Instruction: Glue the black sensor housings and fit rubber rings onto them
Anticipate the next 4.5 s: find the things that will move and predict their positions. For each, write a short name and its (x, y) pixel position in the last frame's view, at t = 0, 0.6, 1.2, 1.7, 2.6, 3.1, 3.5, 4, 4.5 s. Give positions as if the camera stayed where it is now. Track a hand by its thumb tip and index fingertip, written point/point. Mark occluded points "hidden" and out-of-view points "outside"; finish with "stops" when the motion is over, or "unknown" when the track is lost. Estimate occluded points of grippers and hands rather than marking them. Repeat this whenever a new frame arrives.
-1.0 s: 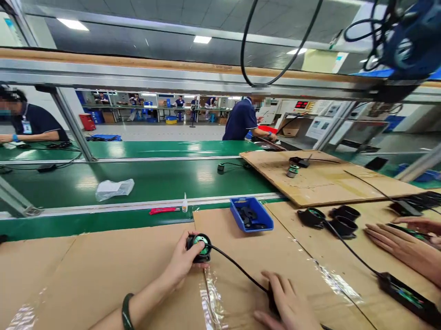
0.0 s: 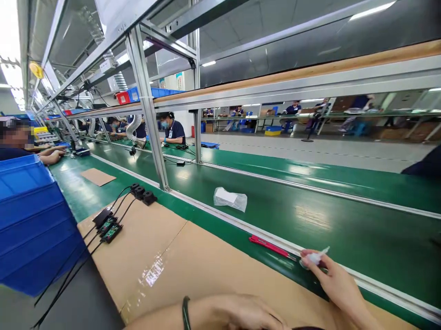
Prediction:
black sensor housing with cable and box: (307, 327) outside outside outside outside outside outside outside outside
white glue bottle: (312, 259) outside outside outside outside outside outside outside outside
right hand: (300, 253)/(302, 252) outside outside outside outside outside outside outside outside

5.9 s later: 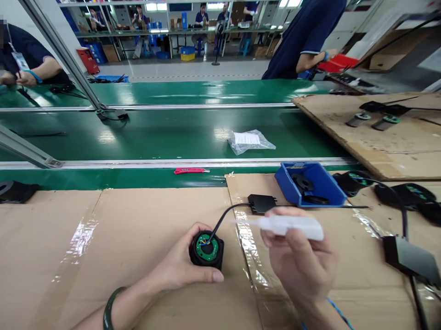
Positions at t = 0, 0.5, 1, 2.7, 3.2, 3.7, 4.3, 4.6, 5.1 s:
black sensor housing with cable and box: (207, 249) (199, 234) (197, 231) (191, 234) (191, 247) (193, 237) (196, 235) (199, 232) (200, 228)
white glue bottle: (289, 226) (234, 161) (217, 165) stops
black rubber ring: hidden hidden hidden hidden hidden (164, 257) (180, 233) (195, 227) (198, 225)
left hand: (225, 283)/(213, 238) (203, 247)/(202, 225) (202, 245)/(197, 224) (208, 245)/(206, 224) (203, 253)/(208, 225) (166, 260)/(175, 249) (182, 241)/(187, 229) (195, 238)/(203, 234) (195, 238)/(205, 238)
right hand: (287, 227)/(279, 214) (227, 163)/(234, 157) (213, 171)/(217, 161) unknown

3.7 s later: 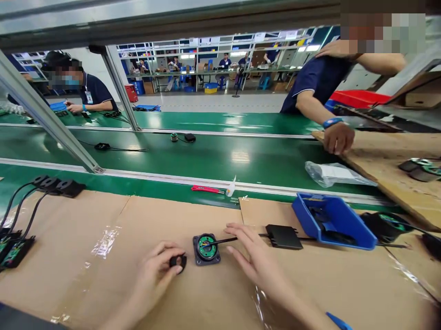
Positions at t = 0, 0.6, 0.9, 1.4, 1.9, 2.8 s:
black sensor housing with cable and box: (206, 248) (209, 247) (212, 244) (214, 241) (213, 243) (216, 246)
black rubber ring: (178, 262) (196, 241) (209, 239) (211, 238) (210, 242) (214, 244)
left hand: (179, 266)/(188, 258) (196, 248)/(202, 239) (208, 247)/(216, 246) (208, 249)/(217, 250) (204, 254)/(217, 251) (216, 262)/(221, 245)
right hand: (232, 246)/(224, 238) (230, 242)/(224, 245) (233, 242)/(225, 242) (235, 243)/(224, 239) (234, 242)/(224, 239) (225, 249)/(213, 231)

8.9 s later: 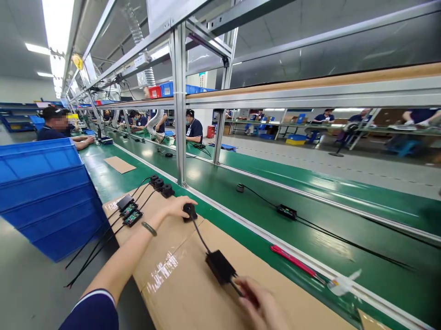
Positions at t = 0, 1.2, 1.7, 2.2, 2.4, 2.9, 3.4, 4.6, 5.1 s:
black sensor housing with cable and box: (189, 212) hidden hidden (181, 191) stops
white glue bottle: (342, 284) (342, 284) (342, 284) (342, 284) (342, 284) (340, 275) outside outside outside
black rubber ring: (188, 208) hidden hidden (181, 187) stops
right hand: (239, 297)/(231, 285) outside unknown

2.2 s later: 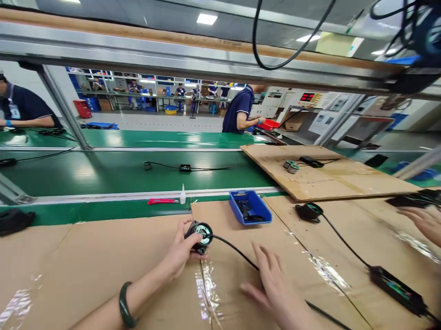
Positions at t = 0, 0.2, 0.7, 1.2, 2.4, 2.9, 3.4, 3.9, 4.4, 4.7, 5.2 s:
black sensor housing with cable and box: (200, 237) (177, 250) (149, 264) (159, 259) (162, 261) (163, 261) (163, 261) (163, 262) (165, 265) stops
white glue bottle: (183, 196) (183, 196) (182, 196) (202, 231) (188, 258) (184, 257) (184, 256) (185, 256) (193, 249) (182, 259) (182, 259)
left hand: (205, 233)/(196, 221) (178, 247)/(181, 236) (163, 245)/(166, 258) (168, 283)/(170, 248) (161, 274)/(172, 249) (160, 275)/(171, 248) (159, 274)/(171, 248) (159, 274)/(171, 249) (176, 288)/(174, 257) stops
right hand: (240, 273)/(249, 241) (248, 287)/(250, 263) (183, 199)/(185, 193) (205, 231)/(204, 231) (186, 264)/(180, 255) (183, 264)/(177, 254) (183, 262)/(177, 252) (183, 261)/(179, 252) (193, 255)/(190, 245) (180, 268)/(177, 253) (180, 267)/(177, 253)

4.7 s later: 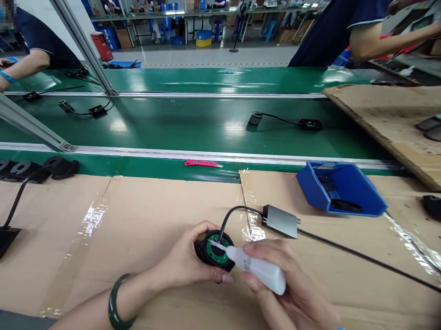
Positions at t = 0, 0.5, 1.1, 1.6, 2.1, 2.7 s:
black sensor housing with cable and box: (216, 249) (215, 249) (210, 239) (208, 235) (209, 235) (218, 252)
white glue bottle: (258, 269) (260, 269) (316, 220) (235, 156) (231, 159) (231, 159)
left hand: (235, 286)/(224, 241) (234, 288)/(224, 240) (218, 256)/(218, 223) (210, 249)/(215, 223) (210, 249)/(210, 214) (232, 268)/(220, 223)
right hand: (246, 270)/(245, 253) (246, 269)/(245, 254) (312, 222)/(311, 211) (231, 154)/(233, 154) (294, 160)/(296, 165) (325, 213)/(338, 219)

